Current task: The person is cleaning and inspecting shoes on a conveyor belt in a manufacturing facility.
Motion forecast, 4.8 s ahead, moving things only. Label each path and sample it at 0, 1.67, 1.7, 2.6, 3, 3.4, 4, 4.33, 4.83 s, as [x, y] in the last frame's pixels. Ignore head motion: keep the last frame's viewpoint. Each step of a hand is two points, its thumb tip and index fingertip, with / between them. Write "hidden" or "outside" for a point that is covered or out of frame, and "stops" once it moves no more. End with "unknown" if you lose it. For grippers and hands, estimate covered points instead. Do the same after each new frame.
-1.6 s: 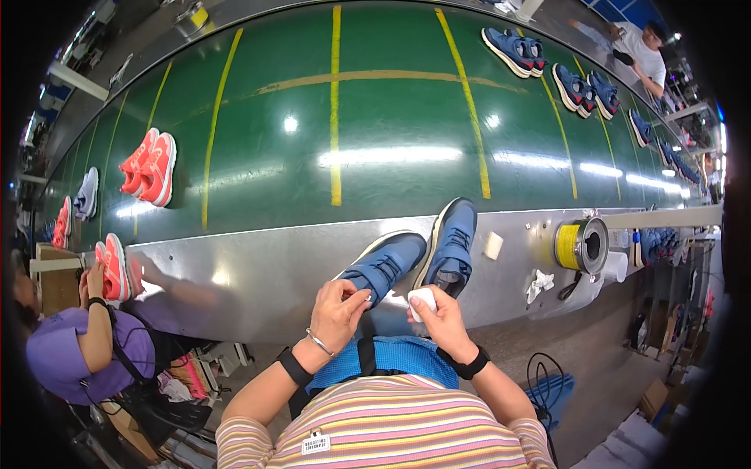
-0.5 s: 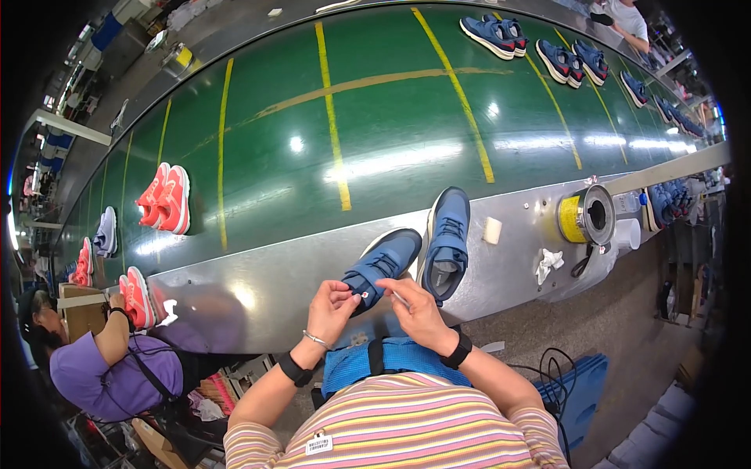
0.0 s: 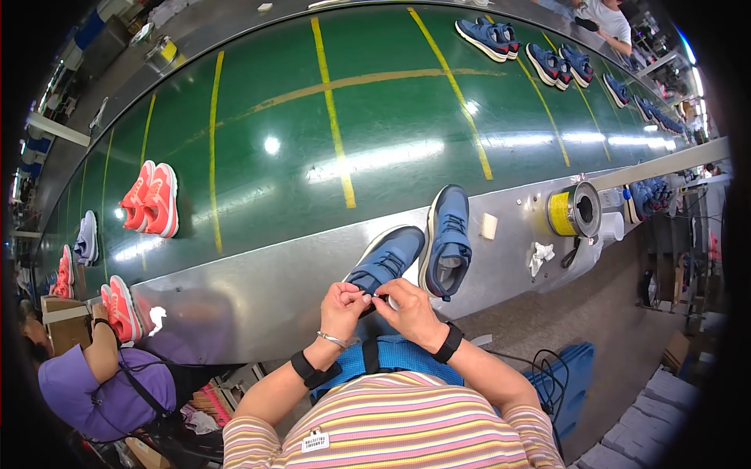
small white pad: hidden hidden hidden [408, 291] [398, 287] [384, 266] hidden hidden hidden
left hand: [367, 296]/[357, 289] [358, 298]/[347, 290] [357, 298]/[346, 290] [376, 282]/[378, 287] [380, 286]/[378, 289] stops
right hand: [378, 300]/[382, 293] [527, 215]/[527, 216] [530, 210]/[530, 211] [403, 281]/[405, 277] [391, 281]/[397, 278] [379, 266]/[389, 267] [376, 268]/[386, 270] [373, 264]/[385, 265] [380, 276]/[390, 277]

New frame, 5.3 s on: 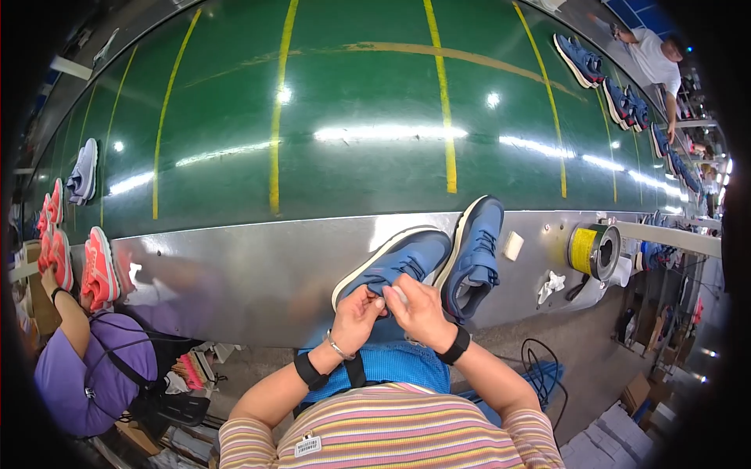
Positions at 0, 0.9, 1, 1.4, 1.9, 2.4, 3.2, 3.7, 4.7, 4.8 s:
blue sneaker: [397, 263] [397, 258] [398, 258] [396, 257] [389, 255] [391, 271] [372, 256] [378, 221] [458, 76] [457, 53]
blue sneaker: [472, 256] [472, 256] [472, 256] [472, 256] [472, 256] [472, 256] [472, 256] [472, 256] [542, 56] [529, 28]
small white pad: hidden [391, 298] [393, 294] [395, 295] [399, 296] [462, 294] [522, 290] [521, 282] stops
left hand: [382, 299]/[385, 295] [384, 297]/[384, 298] [386, 299]/[385, 299] [383, 295]/[384, 293] [379, 295]/[382, 295] [375, 300]/[380, 305] [360, 312]/[362, 295] [405, 308]/[411, 288] [361, 296]/[363, 240] [354, 306]/[362, 249]
right hand: [387, 291]/[398, 293] [393, 285]/[403, 289] [394, 279]/[404, 284] [395, 285]/[405, 291] [401, 291]/[405, 291] [446, 289]/[443, 282] [525, 285]/[526, 281] [472, 300]/[486, 277] [502, 101]/[509, 86] [496, 70]/[502, 56]

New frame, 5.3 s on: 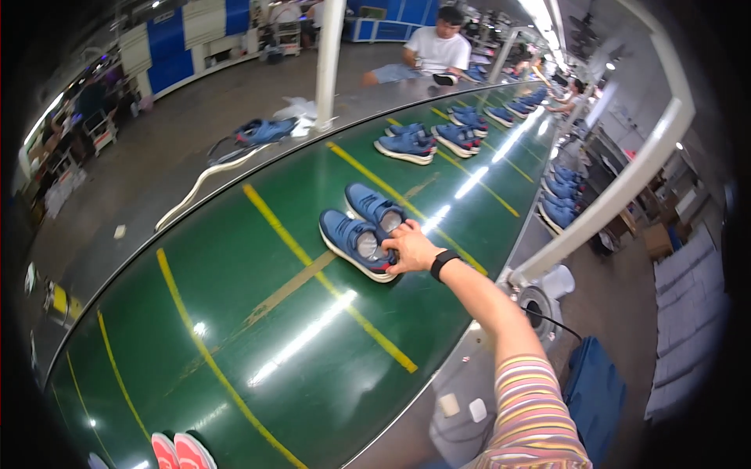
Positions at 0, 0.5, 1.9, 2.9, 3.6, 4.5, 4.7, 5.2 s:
blue sneaker: [356, 244] [417, 217] stops
blue sneaker: [378, 210] [489, 195] stops
blue sneaker: hidden hidden hidden [376, 427] [366, 452] [376, 441] stops
blue sneaker: hidden hidden hidden [416, 415] [429, 413] [440, 455] [453, 455] [452, 453]
white cleaning rag: [510, 360] [510, 360] [510, 360] [510, 360] [510, 360] [497, 355] [531, 316] [509, 299]
left hand: outside outside/[318, 457] [450, 434]/[431, 432] [398, 463]/[370, 454] outside outside/[401, 462] outside/[411, 461] outside/[405, 462]
right hand: [391, 271]/[386, 253] [475, 397]/[466, 377] unknown

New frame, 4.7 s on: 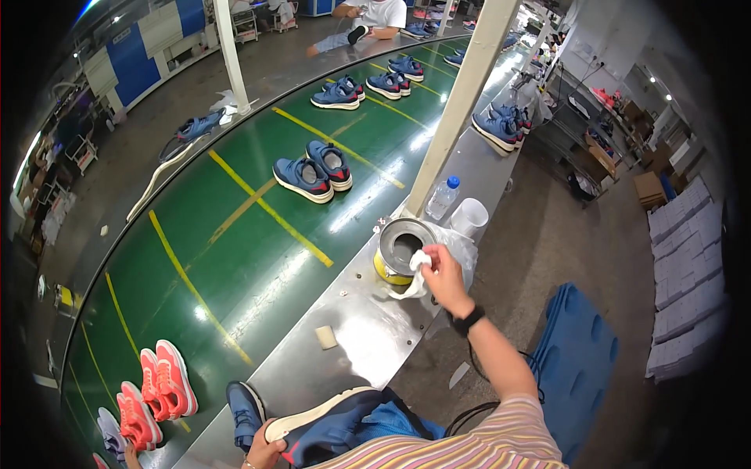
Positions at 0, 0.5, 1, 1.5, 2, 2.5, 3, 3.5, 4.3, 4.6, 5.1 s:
blue sneaker: [325, 426] [327, 421] [340, 403] [379, 381] [355, 400] [346, 405] [342, 413] [330, 419] [317, 431] [310, 432] [306, 438]
white cleaning rag: [415, 272] [406, 254] [435, 255] [374, 370] [368, 385] [353, 391] [355, 386] [347, 393] [345, 407] [339, 403] [333, 412]
left hand: [277, 440]/[280, 421] [283, 445]/[277, 422] [296, 420]/[297, 400] [363, 389]/[363, 374] [359, 410]/[359, 387] [354, 416]/[356, 394] [353, 422]/[355, 399] [341, 422]/[344, 401] [337, 425]/[338, 409] [330, 424]/[331, 410] [333, 427]/[331, 413]
right hand: [423, 268]/[424, 256] [410, 249]/[405, 247] [437, 241]/[432, 236] [382, 365]/[369, 363] [382, 386]/[370, 390] [372, 389]/[356, 394] [379, 396]/[359, 402] [344, 405]/[339, 398] [339, 412]/[335, 409] [338, 413]/[333, 409] [334, 420]/[328, 414]

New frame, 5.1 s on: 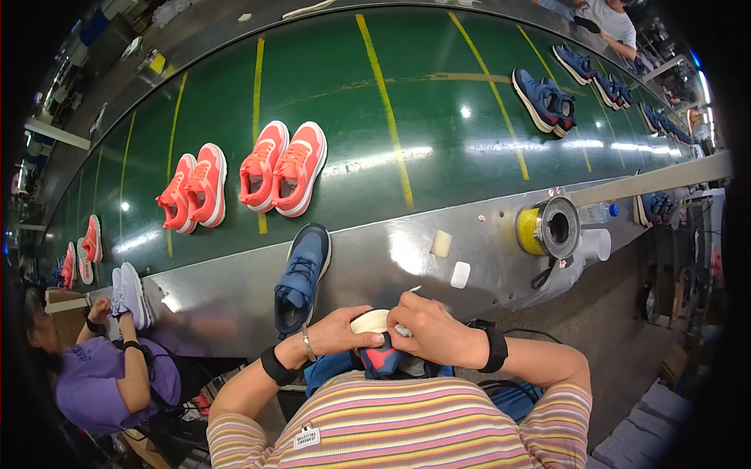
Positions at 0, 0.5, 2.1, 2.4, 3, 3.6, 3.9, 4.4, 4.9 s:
blue sneaker: [302, 277] [302, 277] [319, 262] [344, 254] [434, 56] [467, 97] stops
blue sneaker: [385, 347] [401, 328] [371, 289] [412, 262] [457, 38] [496, 73] [491, 76] stops
white cleaning rag: [402, 327] [494, 259] [482, 252] stops
coral and white sneaker: [263, 165] [263, 165] [263, 165] [263, 165] [298, 123] [267, 140] [253, 236] [248, 250] [247, 268]
coral and white sneaker: [299, 169] [299, 169] [299, 169] [299, 169] [334, 130] [308, 145] [294, 236] [296, 252] [290, 265]
left hand: [383, 339]/[382, 322] [359, 326]/[367, 313] [305, 304]/[304, 287] [289, 267]/[289, 242] [324, 221]/[323, 195] [314, 248]/[304, 229] [322, 318]/[311, 292] [257, 281]/[246, 265] [266, 286]/[276, 274]
right hand: [393, 334]/[392, 325] [481, 258]/[483, 254] [323, 346]/[313, 315] [369, 295]/[381, 250] [455, 81]/[457, 63] [483, 137]/[481, 110] [333, 291]/[346, 246] [334, 280]/[342, 248] [336, 289]/[330, 272]

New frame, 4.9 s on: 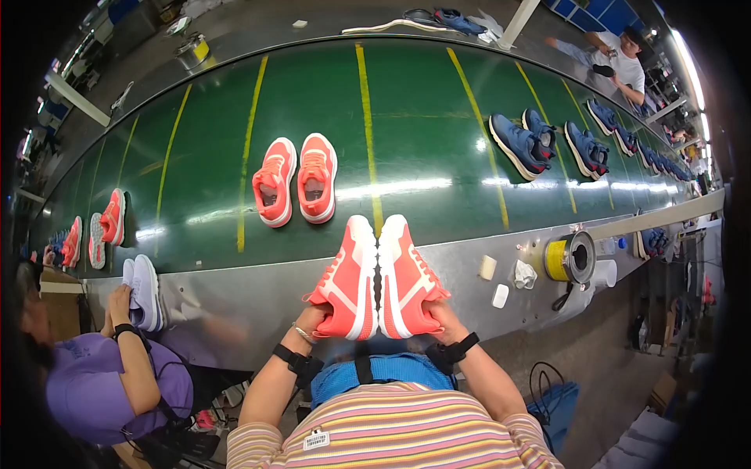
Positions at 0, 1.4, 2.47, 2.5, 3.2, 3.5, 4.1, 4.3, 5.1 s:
coral and white sneaker: [347, 281] [329, 289] [324, 304] [325, 302] [308, 288] [297, 290] [288, 287] [320, 281] [320, 281]
coral and white sneaker: [406, 279] [409, 292] [387, 296] [388, 296] [386, 284] [379, 280] [376, 279] [390, 291] [391, 288]
left hand: [337, 301]/[345, 290] [318, 322]/[303, 284] [298, 290]/[312, 301] [298, 289]/[312, 301] [277, 274]/[301, 282] [271, 278]/[294, 276] [270, 298]/[281, 294] [268, 305]/[261, 292] [368, 321]/[366, 306]
right hand: [416, 305]/[409, 290] [417, 318]/[429, 283] [418, 285]/[404, 290] [417, 285]/[403, 291] [419, 273]/[399, 282] [415, 272]/[392, 279] [403, 280]/[381, 281] [406, 291]/[388, 291] [585, 293]/[589, 288]

